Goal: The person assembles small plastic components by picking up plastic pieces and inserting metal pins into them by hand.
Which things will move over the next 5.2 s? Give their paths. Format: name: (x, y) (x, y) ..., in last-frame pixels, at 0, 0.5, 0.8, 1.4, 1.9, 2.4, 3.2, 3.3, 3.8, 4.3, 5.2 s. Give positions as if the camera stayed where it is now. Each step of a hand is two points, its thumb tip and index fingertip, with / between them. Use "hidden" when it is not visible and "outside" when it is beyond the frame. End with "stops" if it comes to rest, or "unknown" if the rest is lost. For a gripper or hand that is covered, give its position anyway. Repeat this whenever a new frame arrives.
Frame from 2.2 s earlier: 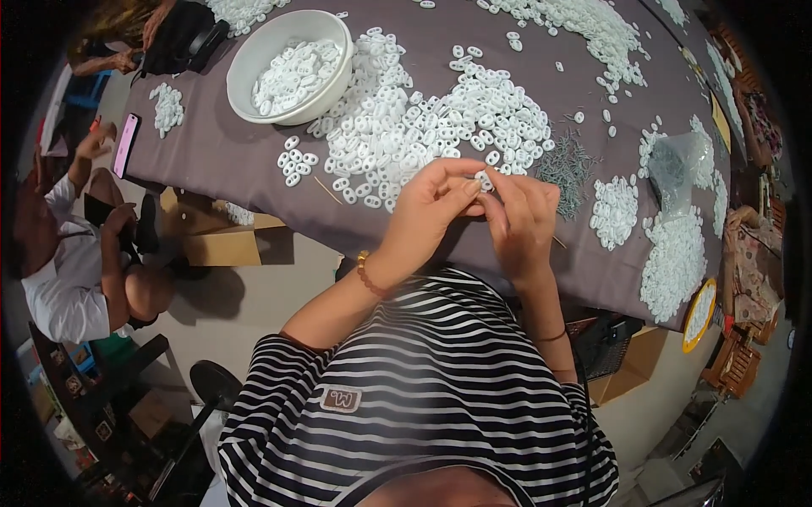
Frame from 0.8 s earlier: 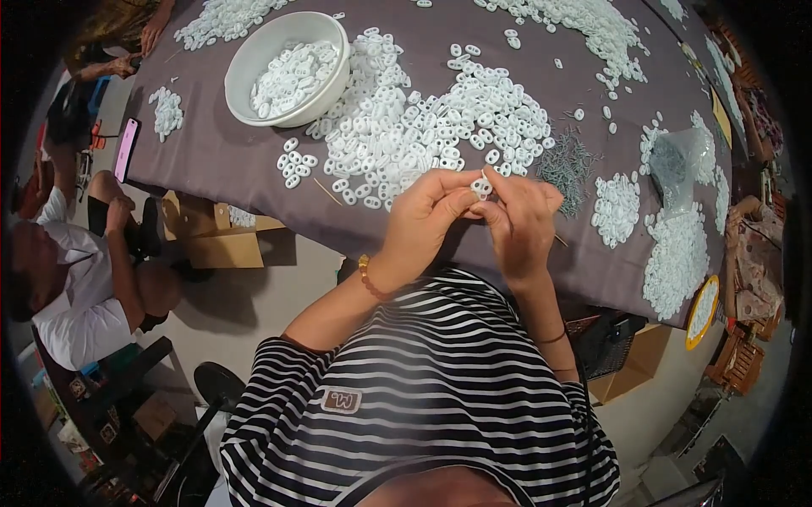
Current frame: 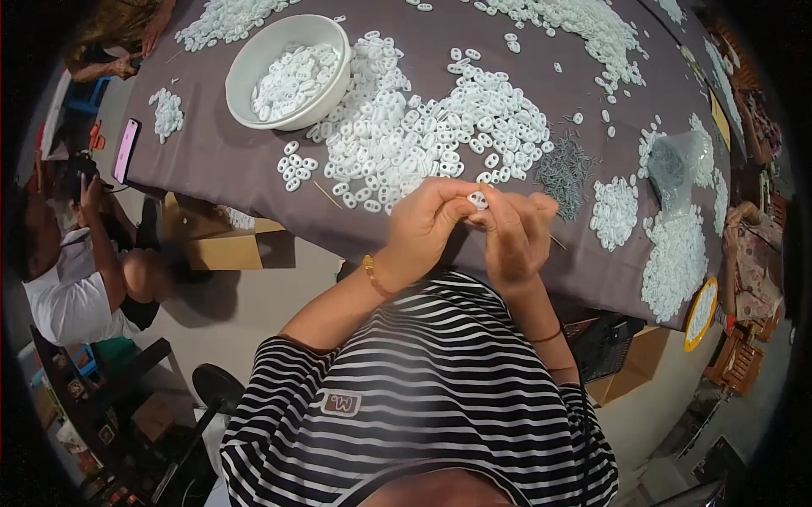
small white plastic insert: hidden hidden hidden hidden hidden hidden (488, 184) (485, 185) (483, 216) stops
left hand: (465, 200)/(472, 188) (466, 201)/(470, 194) (420, 168)/(423, 151) (409, 202)/(417, 185) (431, 188)/(451, 171) (485, 193)/(485, 187) (486, 184)/(474, 177) (482, 197)/(478, 188) (479, 216)/(487, 206) (479, 210)/(489, 218) (475, 220)/(481, 210)
right hand: (478, 210)/(483, 191) (482, 212)/(480, 201) (485, 209)/(495, 179) (498, 217)/(497, 197) (482, 195)/(465, 164) (537, 190)/(540, 170) (517, 230)/(522, 216) (516, 223)/(520, 212) (512, 215)/(518, 212) (521, 215)/(518, 205) (494, 226)/(497, 205)

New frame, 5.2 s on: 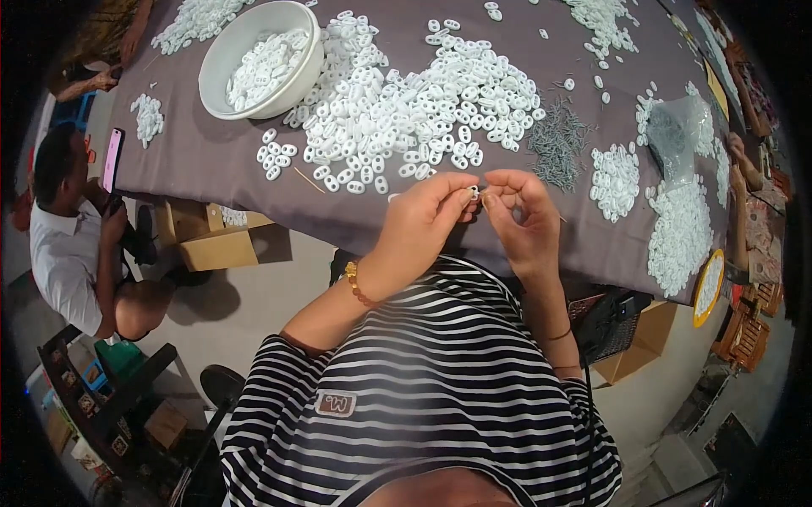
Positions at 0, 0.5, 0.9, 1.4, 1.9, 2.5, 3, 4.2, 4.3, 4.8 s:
small white plastic insert: (473, 193) (476, 198) (474, 191) (472, 193) (463, 187) (451, 181) (447, 174) (463, 182) stops
small gray metal pin: (481, 194) (480, 198) (481, 194) (477, 195) (473, 188) (460, 180) hidden (469, 186) (468, 185) hidden
white oval two-hole plastic piece: (477, 158) (477, 158) (477, 158) (477, 158) (477, 158) (476, 158) (486, 169) (475, 173) stops
left hand: (466, 195)/(472, 184) (470, 198)/(470, 186) (466, 192)/(476, 186) (465, 194)/(471, 187) (456, 189)/(464, 179) (444, 186)/(451, 174) (441, 178)/(447, 168) (457, 186)/(460, 177) stops
right hand: (486, 200)/(489, 177) (483, 200)/(485, 179) (488, 196)/(488, 176) (484, 196)/(485, 194) (484, 190)/(479, 179) (483, 179)/(481, 165) (491, 162)/(490, 157) (483, 176)/(479, 168) (483, 176)/(478, 168) (472, 185)/(475, 168)

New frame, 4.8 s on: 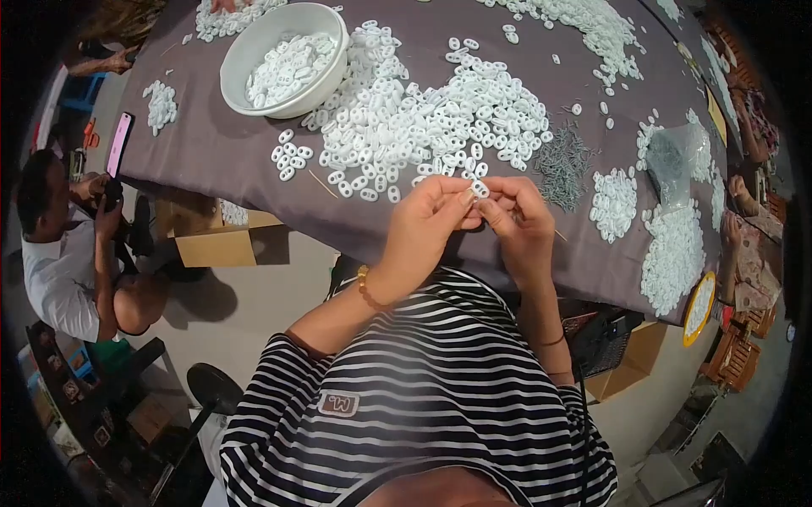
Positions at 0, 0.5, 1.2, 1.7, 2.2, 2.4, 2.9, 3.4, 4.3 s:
left hand: (467, 196)/(473, 191) (465, 194)/(478, 183) (467, 190)/(480, 176) (467, 192)/(479, 178) (465, 195)/(474, 181) (464, 198)/(473, 186) stops
right hand: (480, 201)/(484, 185) (476, 213)/(482, 186) (480, 205)/(489, 179) (482, 206)/(494, 184) (475, 213)/(490, 187) (471, 215)/(487, 190) (484, 213)/(485, 197) (474, 213)/(485, 192) (477, 208)/(487, 185)

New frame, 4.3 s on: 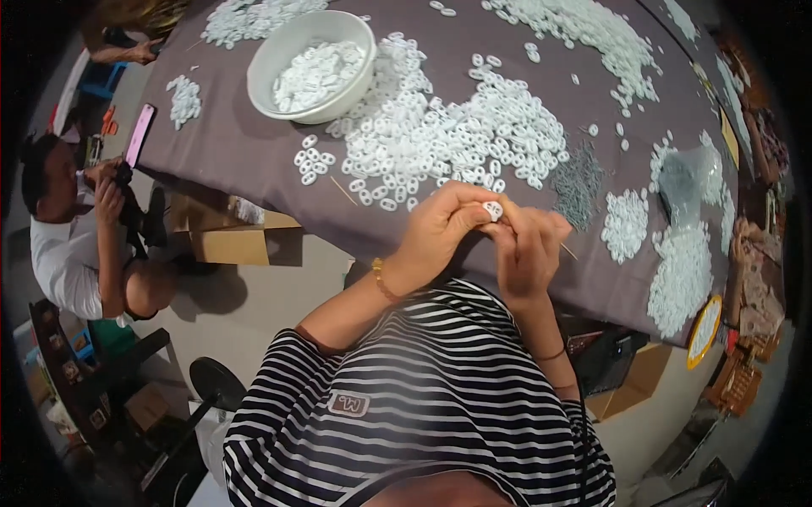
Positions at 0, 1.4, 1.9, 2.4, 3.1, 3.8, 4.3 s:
left hand: (481, 210)/(490, 203) (463, 178)/(481, 161) (438, 171)/(448, 159) (449, 150)/(463, 138) (461, 131)/(478, 115) (461, 145)/(473, 138) (436, 155)/(452, 146)
right hand: (492, 223)/(503, 200) (485, 220)/(480, 201) (493, 212)/(476, 184) (518, 181)/(497, 141) (520, 185)/(498, 146) (527, 170)/(508, 131) (526, 170)/(508, 132)

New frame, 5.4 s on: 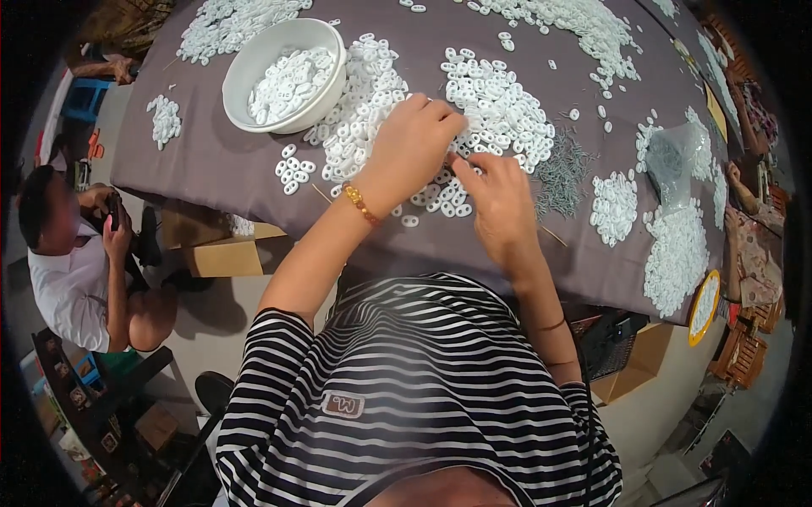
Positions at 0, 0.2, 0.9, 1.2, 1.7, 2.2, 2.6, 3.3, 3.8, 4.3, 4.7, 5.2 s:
left hand: (445, 135)/(458, 127) (434, 141)/(441, 135) (433, 165)/(443, 159) (434, 167)/(448, 157) (437, 165)/(453, 158) (435, 161)/(435, 154) (410, 184)/(417, 167) (408, 201)/(417, 186) (413, 183)/(416, 176) (464, 225)/(464, 218) (471, 231)/(472, 224) (473, 233)/(480, 225)
right hand: (483, 192)/(456, 159) (496, 180)/(471, 144) (491, 191)/(474, 160) (508, 184)/(485, 153) (504, 189)/(500, 164) (464, 216)/(465, 184) (486, 199)/(482, 173) (475, 228)/(471, 207) (516, 222)/(522, 204) (527, 228)/(532, 209) (519, 231)/(523, 224) (512, 222)/(520, 219)

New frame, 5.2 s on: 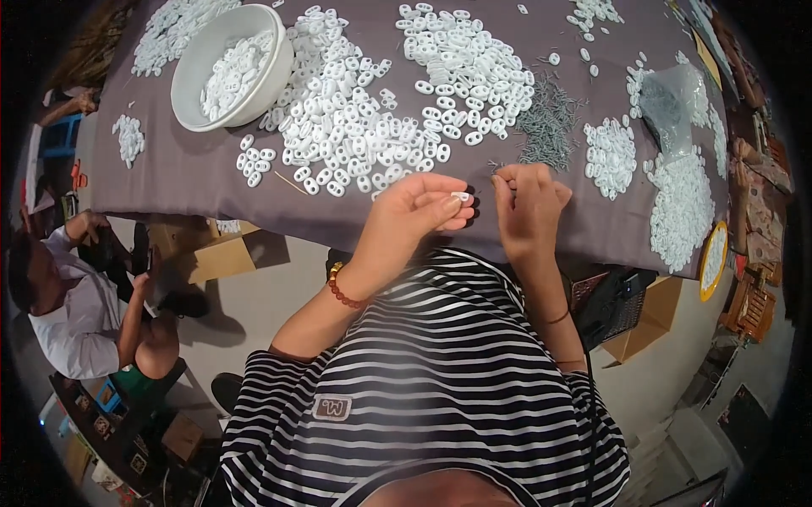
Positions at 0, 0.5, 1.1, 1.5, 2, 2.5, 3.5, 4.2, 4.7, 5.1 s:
left hand: (453, 197)/(461, 188) (447, 190)/(455, 183) (440, 191)/(446, 183) (438, 191)/(444, 185) (445, 197)/(447, 192) (446, 193)/(450, 188) (445, 187)/(450, 185) (444, 187)/(449, 187) (449, 197)/(450, 198) (445, 191)/(451, 191)
right hand: (498, 181)/(505, 177) (491, 191)/(494, 181) (469, 200)/(469, 180) (466, 201)/(467, 181) (464, 201)/(464, 185) (471, 196)/(468, 182) (468, 192)/(461, 189) (468, 195)/(461, 191) stops

